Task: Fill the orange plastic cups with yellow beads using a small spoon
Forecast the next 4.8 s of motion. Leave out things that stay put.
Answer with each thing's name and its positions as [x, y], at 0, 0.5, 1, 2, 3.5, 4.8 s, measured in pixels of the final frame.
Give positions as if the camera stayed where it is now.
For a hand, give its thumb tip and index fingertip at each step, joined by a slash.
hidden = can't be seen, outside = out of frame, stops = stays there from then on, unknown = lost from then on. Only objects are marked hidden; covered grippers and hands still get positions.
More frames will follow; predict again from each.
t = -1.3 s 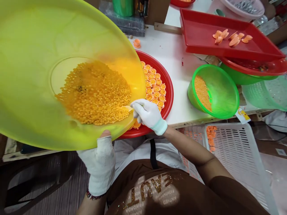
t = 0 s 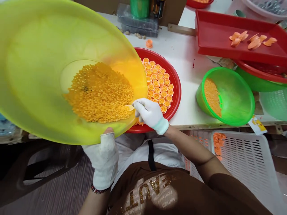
large yellow-green basin of yellow beads: [71, 73] [68, 77] [65, 80] hidden hidden [42, 85]
small white plastic spoon: [130, 108] [146, 113] [134, 100] [136, 112] [130, 110] [134, 96]
right hand: [134, 102]/[133, 107] [154, 105]/[151, 109] [140, 105]/[134, 104] [140, 118]/[138, 117] [136, 119]/[129, 116] [141, 98]/[137, 97]

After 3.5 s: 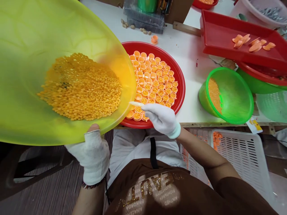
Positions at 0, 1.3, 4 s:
large yellow-green basin of yellow beads: hidden [46, 71] [32, 70]
small white plastic spoon: [137, 104] [141, 90] [123, 96]
right hand: [143, 113]/[136, 110] [148, 92]/[143, 92] [129, 104]/[124, 103]

